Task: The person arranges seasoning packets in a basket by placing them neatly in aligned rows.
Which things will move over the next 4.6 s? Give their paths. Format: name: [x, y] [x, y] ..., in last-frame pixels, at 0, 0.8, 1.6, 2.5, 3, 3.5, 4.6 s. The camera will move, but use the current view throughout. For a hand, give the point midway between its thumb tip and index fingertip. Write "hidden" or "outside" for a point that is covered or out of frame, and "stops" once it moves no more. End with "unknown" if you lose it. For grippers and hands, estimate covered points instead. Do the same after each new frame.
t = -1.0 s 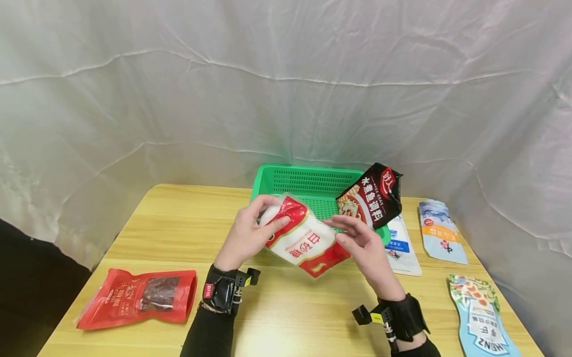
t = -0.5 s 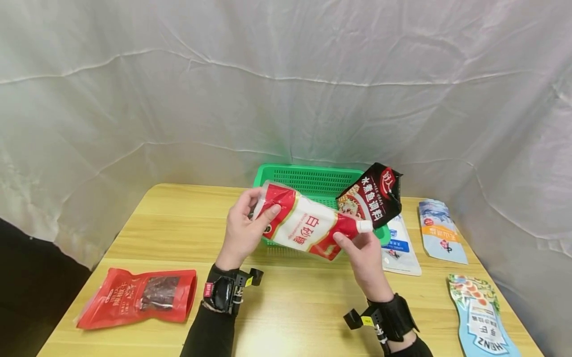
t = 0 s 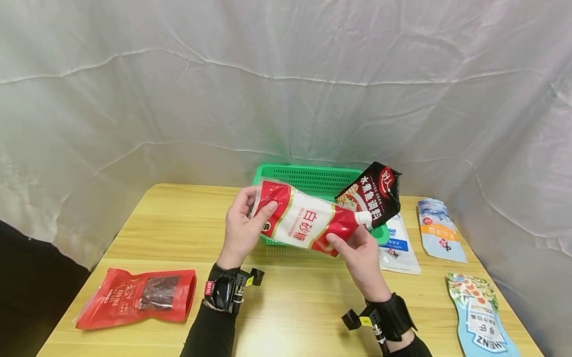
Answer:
red and white spouted sugar pouch: [306, 220] [309, 225] [307, 242] [308, 222] [312, 217] [317, 218] [310, 243]
left hand: [272, 198] [281, 206] [289, 229] [282, 212] [281, 208] [287, 212] [296, 235]
right hand: [335, 227] [342, 227] [336, 240] [349, 222] [338, 223] [342, 223] [330, 238]

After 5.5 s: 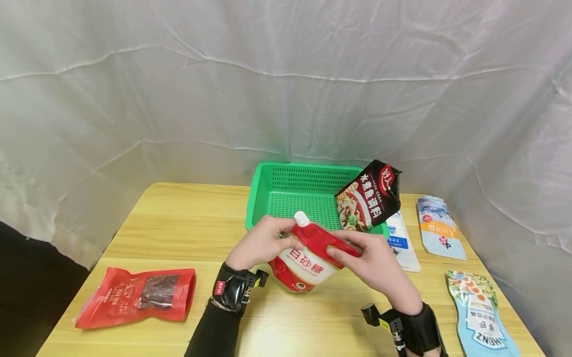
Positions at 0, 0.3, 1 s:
red and white spouted sugar pouch: [307, 258] [309, 256] [332, 211]
left hand: [306, 243] [306, 242] [294, 213]
right hand: [330, 242] [331, 243] [364, 196]

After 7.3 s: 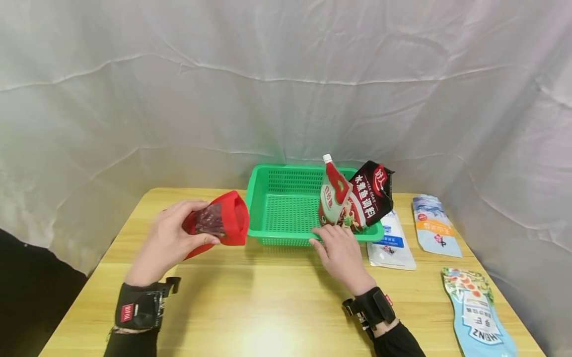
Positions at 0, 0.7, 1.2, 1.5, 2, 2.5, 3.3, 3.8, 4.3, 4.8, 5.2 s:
red dried chili bag: [204, 225] [247, 229] [265, 235] [269, 238] [274, 235] [280, 219] [274, 210] [271, 210] [277, 221] [284, 230] [291, 223]
left hand: [217, 225] [264, 232] [281, 243] [286, 245] [290, 241] [264, 207] [272, 210] [270, 214] [278, 220] [283, 224] [286, 227]

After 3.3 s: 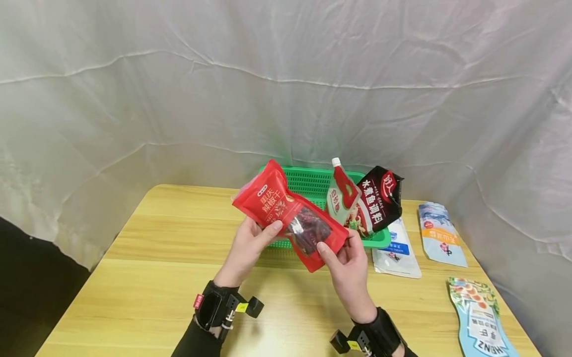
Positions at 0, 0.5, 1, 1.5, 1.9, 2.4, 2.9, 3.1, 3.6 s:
red dried chili bag: [290, 214] [286, 214] [292, 226] [298, 235] [306, 228] [309, 224] [312, 237] [313, 247] [315, 248]
left hand: [280, 213] [278, 216] [286, 223] [291, 227] [294, 230] [296, 235] [295, 244] [297, 251] [299, 249]
right hand: [327, 238] [326, 231] [324, 230] [316, 239] [320, 236] [324, 234] [350, 219] [339, 229] [341, 233]

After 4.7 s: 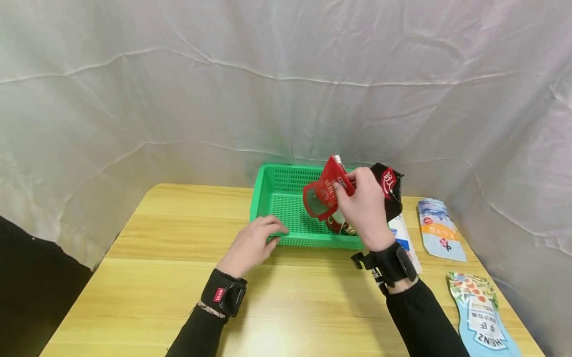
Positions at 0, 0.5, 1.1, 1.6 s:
red dried chili bag: [327, 190] [318, 199] stops
right hand: [343, 183] [327, 181] [329, 178] [328, 173]

